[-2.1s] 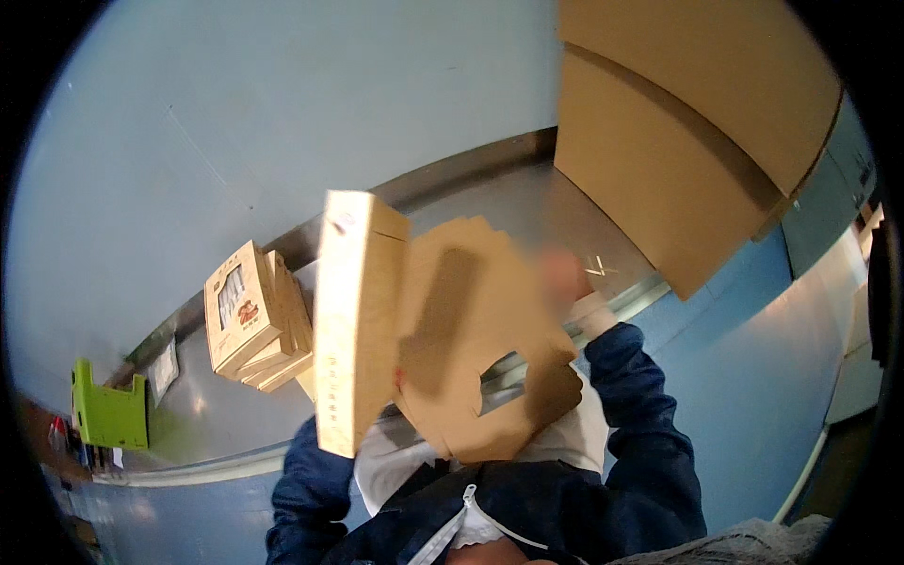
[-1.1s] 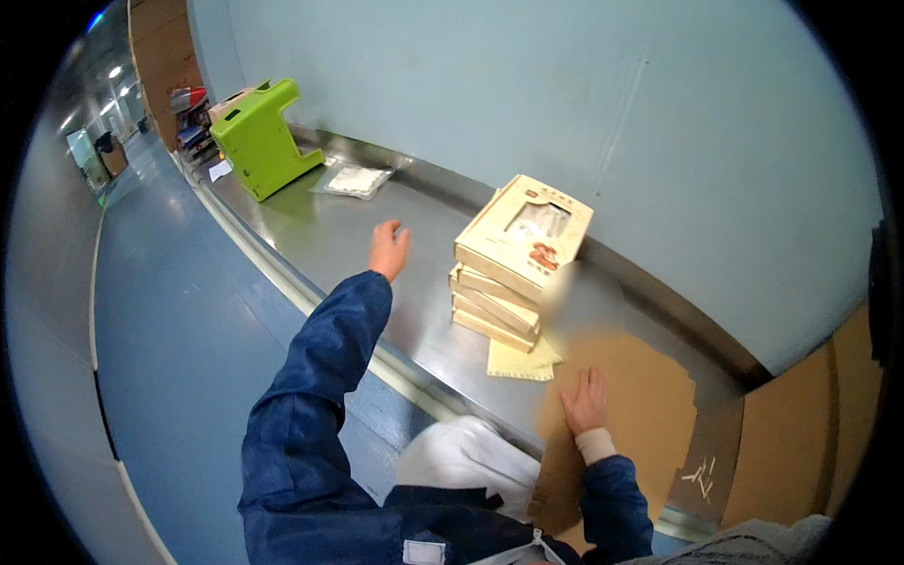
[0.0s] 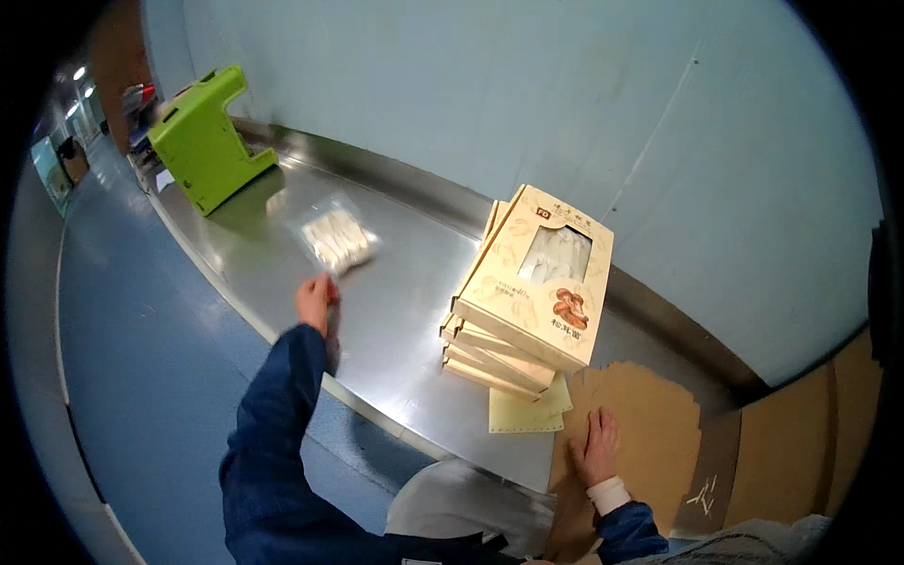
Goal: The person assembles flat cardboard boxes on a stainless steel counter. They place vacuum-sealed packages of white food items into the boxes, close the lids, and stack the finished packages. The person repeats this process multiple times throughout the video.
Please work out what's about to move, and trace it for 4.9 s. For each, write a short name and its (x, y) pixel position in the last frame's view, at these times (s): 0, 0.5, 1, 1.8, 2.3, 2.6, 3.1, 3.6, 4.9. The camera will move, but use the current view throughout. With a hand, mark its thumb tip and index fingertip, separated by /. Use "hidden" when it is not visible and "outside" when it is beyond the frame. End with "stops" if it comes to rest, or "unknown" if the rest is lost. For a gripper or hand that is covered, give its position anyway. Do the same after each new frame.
clear bag of white food: (336, 237) (379, 350) stops
foldable cardboard box blank with window: (631, 445) (631, 445) (610, 471) (608, 484) (619, 497) (612, 506) (601, 494) (615, 488) (596, 484)
left hand: (322, 274)/(328, 285) (351, 414)/(347, 400) (564, 448)/(558, 448) (608, 450)/(597, 438) (569, 471)/(589, 462) (569, 486)/(579, 475) (578, 489)/(581, 484) (596, 487)/(597, 482) (620, 407)/(617, 396)
right hand: (572, 444)/(594, 415) (568, 435)/(586, 412) (667, 471)/(681, 461) (645, 477)/(660, 463) (645, 532)/(648, 521) (639, 523)/(639, 523) (626, 522)/(624, 515) (638, 515)/(640, 503) (673, 447)/(677, 434)

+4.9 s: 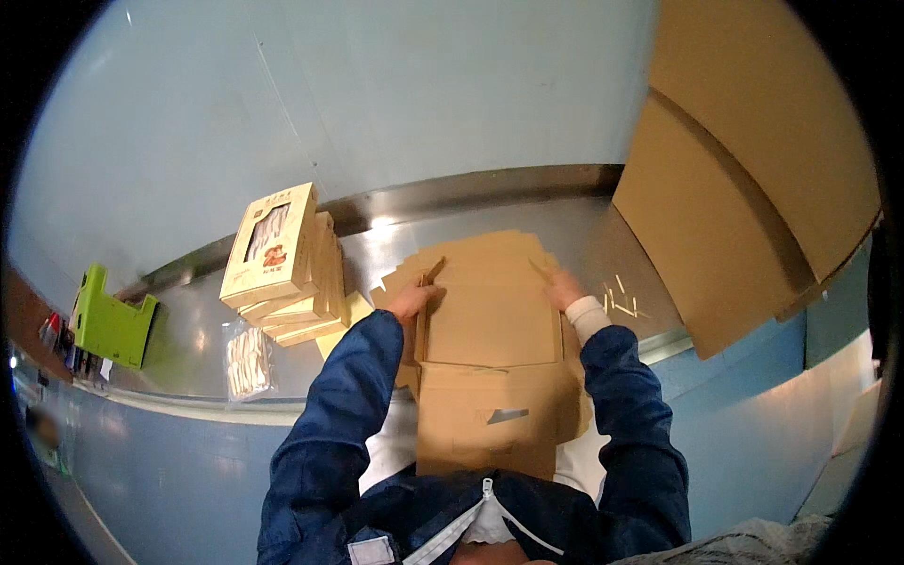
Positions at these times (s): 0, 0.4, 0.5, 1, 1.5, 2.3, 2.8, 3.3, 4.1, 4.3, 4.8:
clear bag of white food: (250, 360) (250, 360) (250, 360) (250, 360) (250, 360) (259, 361) (205, 388) (322, 289) (486, 315) (489, 322) (474, 321)
left hand: (445, 283)/(444, 276) (434, 267)/(433, 269) (429, 267)/(430, 272) (473, 287)/(461, 274) (453, 305)/(435, 282) (253, 397)/(263, 397) (211, 437)/(213, 436) (281, 369)/(279, 369) (431, 304)/(427, 300) (436, 308)/(434, 296) (433, 340)/(425, 313)
right hand: (547, 279)/(546, 266) (538, 270)/(540, 267) (524, 273)/(531, 268) (516, 288)/(526, 281) (536, 296)/(547, 257) (539, 291)/(543, 258) (537, 290)/(541, 259) (484, 281)/(487, 235) (536, 275)/(536, 277) (534, 285)/(541, 272) (534, 288)/(539, 284)

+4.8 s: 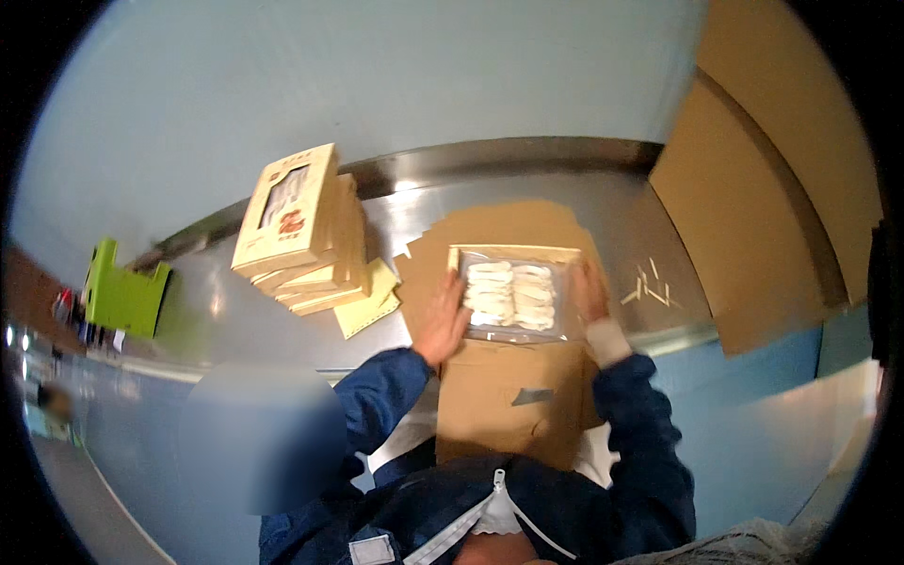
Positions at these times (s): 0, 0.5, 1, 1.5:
clear bag of white food: (510, 295) (519, 261) (528, 327) (519, 302)
foldable cardboard box blank with window: (513, 346) (526, 322) (528, 317) (519, 320)
left hand: (465, 311)/(459, 281) (462, 319)/(470, 280) (458, 330)/(451, 295) (425, 263)/(436, 251)
right hand: (574, 266)/(578, 262) (589, 266)/(591, 249) (591, 357)/(593, 325) (601, 278)/(612, 250)

